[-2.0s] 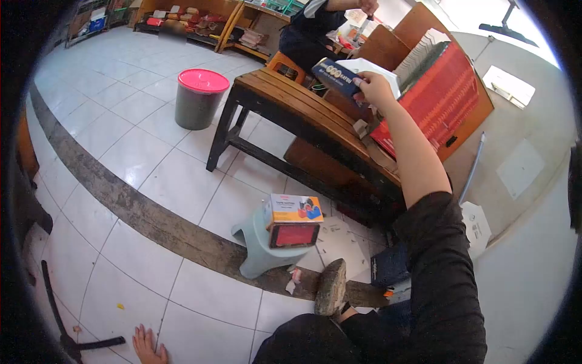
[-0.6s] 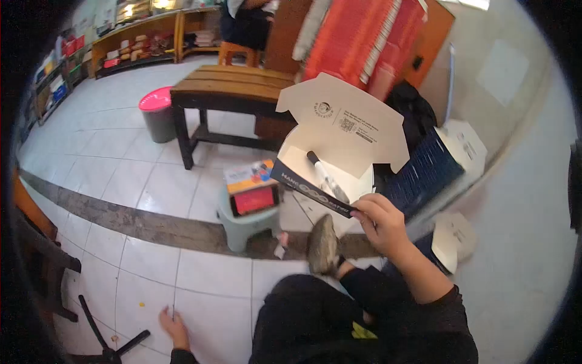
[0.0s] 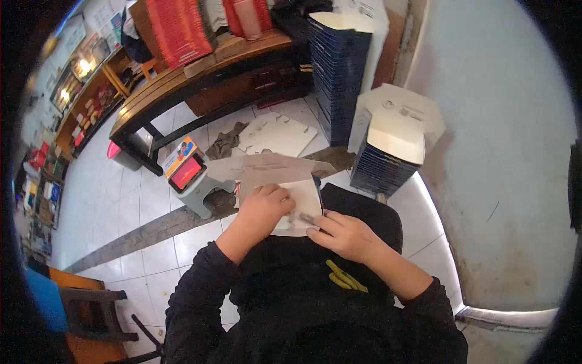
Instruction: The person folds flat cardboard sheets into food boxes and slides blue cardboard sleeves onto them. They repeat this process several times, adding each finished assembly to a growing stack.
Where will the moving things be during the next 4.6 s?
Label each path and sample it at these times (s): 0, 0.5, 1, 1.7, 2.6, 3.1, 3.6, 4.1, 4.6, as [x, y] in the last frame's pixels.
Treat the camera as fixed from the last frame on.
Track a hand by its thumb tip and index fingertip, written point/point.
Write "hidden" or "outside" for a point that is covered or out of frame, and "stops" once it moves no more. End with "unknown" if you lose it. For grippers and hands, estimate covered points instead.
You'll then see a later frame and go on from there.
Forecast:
open navy and white food box: [284, 193] [405, 146] [436, 112] [448, 119] [406, 129] [403, 132] [402, 132] [402, 131] [398, 119]
white marker with black cap: [296, 217] [252, 287] [249, 299] [325, 181] [354, 152] [366, 122] [366, 118] [363, 115] [225, 192]
left hand: [279, 213]/[291, 204] [264, 294]/[263, 285] [260, 281]/[260, 280] [340, 191]/[348, 179] [361, 149]/[364, 143] [366, 132]/[369, 116] [368, 123]/[366, 116] [372, 120]/[359, 121] [218, 202]/[217, 192]
right hand: [324, 239]/[315, 231] [399, 205]/[404, 199] [428, 166]/[434, 162] [434, 172]/[441, 167] [435, 145]/[427, 125] [434, 145]/[426, 131] [431, 147]/[427, 135] [430, 151]/[432, 141] [345, 206]/[341, 192]

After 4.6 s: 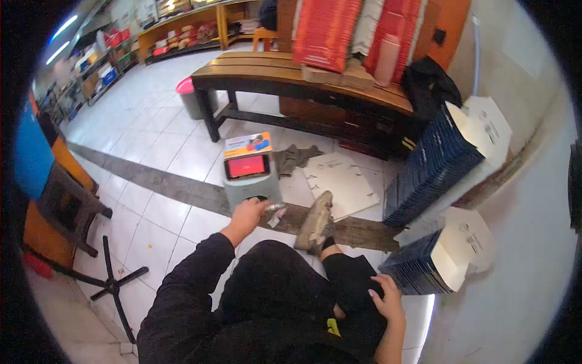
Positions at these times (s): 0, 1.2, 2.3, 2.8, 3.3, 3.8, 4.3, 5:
white marker with black cap: [273, 208] [242, 180] stops
bundle of flat cardboard box sheets: [340, 184] [340, 184] [340, 184] [340, 184] [337, 188] [330, 190] [343, 171] [339, 190]
left hand: [262, 214]/[267, 205] [225, 214]/[218, 200] [179, 339]/[170, 328] [180, 339]/[169, 328] [171, 298]/[160, 288] [168, 281]/[155, 271] [147, 268]/[138, 261] [172, 312]/[166, 309]
right hand: [372, 291]/[376, 278] [361, 267]/[366, 270] [220, 290]/[250, 279] [204, 275]/[214, 266] [358, 198]/[373, 195] [361, 203]/[376, 193] [371, 177]/[375, 169] [358, 206]/[364, 202]

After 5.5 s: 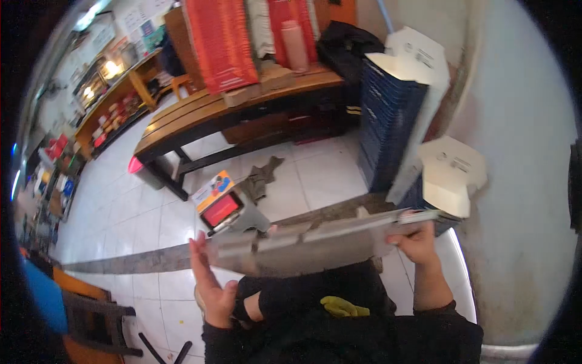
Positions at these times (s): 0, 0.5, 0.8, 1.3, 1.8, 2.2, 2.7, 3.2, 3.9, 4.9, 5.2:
bundle of flat cardboard box sheets: [314, 246] [333, 252] [325, 256] [313, 263] [300, 267] [289, 263] [243, 232] [260, 231] [330, 253] [333, 254] [338, 256]
left hand: [232, 281]/[188, 243] [268, 281]/[250, 266] [284, 284]/[268, 271] [289, 289]/[277, 277] [286, 293]/[277, 281] [252, 296]/[265, 281] [225, 290]/[229, 274] [253, 302]/[245, 273] [317, 297]/[306, 271] [330, 298]/[324, 293] [343, 300]/[338, 296]
right hand: [384, 240]/[392, 219] [378, 259]/[381, 242] [370, 248]/[376, 235] [363, 249]/[372, 234] [347, 249]/[356, 226] [349, 247]/[352, 237] [299, 241]/[300, 225] [304, 259]/[302, 248] [351, 281]/[339, 265] [347, 302]/[346, 288] [350, 295]/[361, 285]

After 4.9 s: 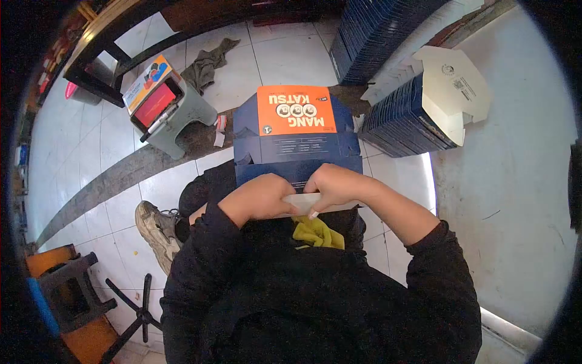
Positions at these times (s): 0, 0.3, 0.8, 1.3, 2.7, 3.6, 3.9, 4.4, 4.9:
bundle of flat cardboard box sheets: [298, 153] [308, 158] [325, 178] [289, 158] [374, 150] [279, 190] [265, 162] [253, 184] [244, 203]
left hand: [294, 214]/[286, 205] [313, 220]/[306, 214] [313, 170]/[326, 154] [306, 161]/[310, 143] [261, 175]/[219, 124] [198, 219]/[171, 211] [187, 220]/[157, 207] [192, 227]/[172, 212] unknown
right hand: [315, 220]/[313, 201] [323, 214]/[337, 200] [348, 220]/[363, 214] [287, 127]/[299, 129] [418, 74]/[396, 77] [336, 177]/[350, 159] [337, 179]/[356, 150] [309, 186]/[327, 143] [293, 184]/[296, 143]

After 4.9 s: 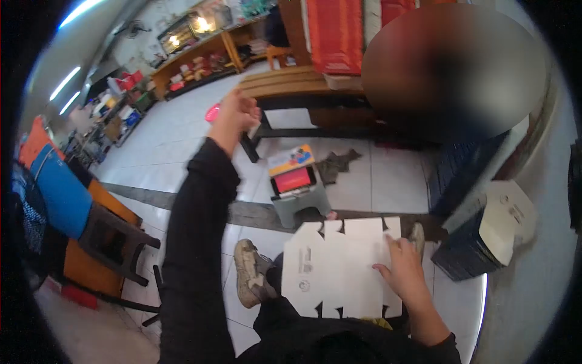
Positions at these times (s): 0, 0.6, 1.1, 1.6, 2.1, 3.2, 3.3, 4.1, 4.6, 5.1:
bundle of flat cardboard box sheets: [341, 268] [352, 270] [351, 264] [352, 269] [356, 271] [351, 274] [352, 275] [348, 271] [352, 267] [349, 257]
left hand: [241, 89]/[246, 93] [303, 153]/[304, 147] [261, 114]/[266, 114] [359, 243]/[360, 223] [363, 244]/[367, 234] [334, 245]/[345, 223] [336, 247]/[341, 232] [338, 242]/[338, 228] [356, 308]/[365, 294] [360, 291]/[361, 283]
right hand: [376, 268]/[387, 242] [269, 248]/[273, 230] [294, 315]/[274, 288] [393, 230]/[390, 223] [399, 244]/[399, 241] [405, 249]/[400, 241] [405, 251]/[400, 242] [395, 299]/[401, 294] [399, 286]/[398, 288] [398, 294]/[407, 279]

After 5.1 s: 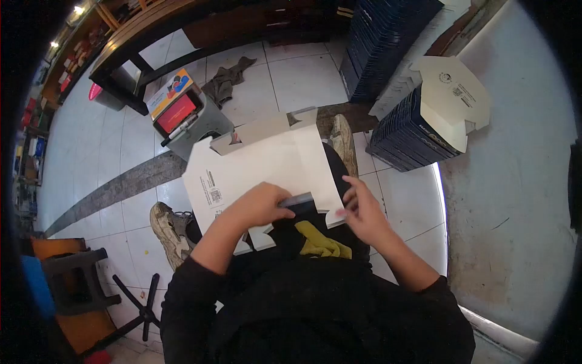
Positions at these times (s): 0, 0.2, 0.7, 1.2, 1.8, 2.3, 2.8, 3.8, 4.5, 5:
bundle of flat cardboard box sheets: [264, 177] [266, 175] [262, 180] [259, 182] [262, 179] [274, 192] [241, 224] [271, 198] [278, 197] [277, 199]
left hand: [290, 216]/[288, 206] [290, 214]/[286, 203] [275, 247]/[278, 218] [257, 245]/[261, 221] [256, 219]/[249, 209] [237, 242]/[239, 231] [191, 187]/[192, 165] [244, 184]/[246, 174] [275, 163]/[275, 141] [278, 169]/[278, 159]
right hand: [337, 208]/[343, 187] [341, 224]/[331, 201] [337, 204]/[333, 198] [332, 202]/[324, 191] [342, 218]/[324, 204] [351, 225]/[338, 211] [304, 124]/[305, 137] [318, 165]/[315, 160] [320, 151]/[317, 133] [324, 160]/[322, 137]

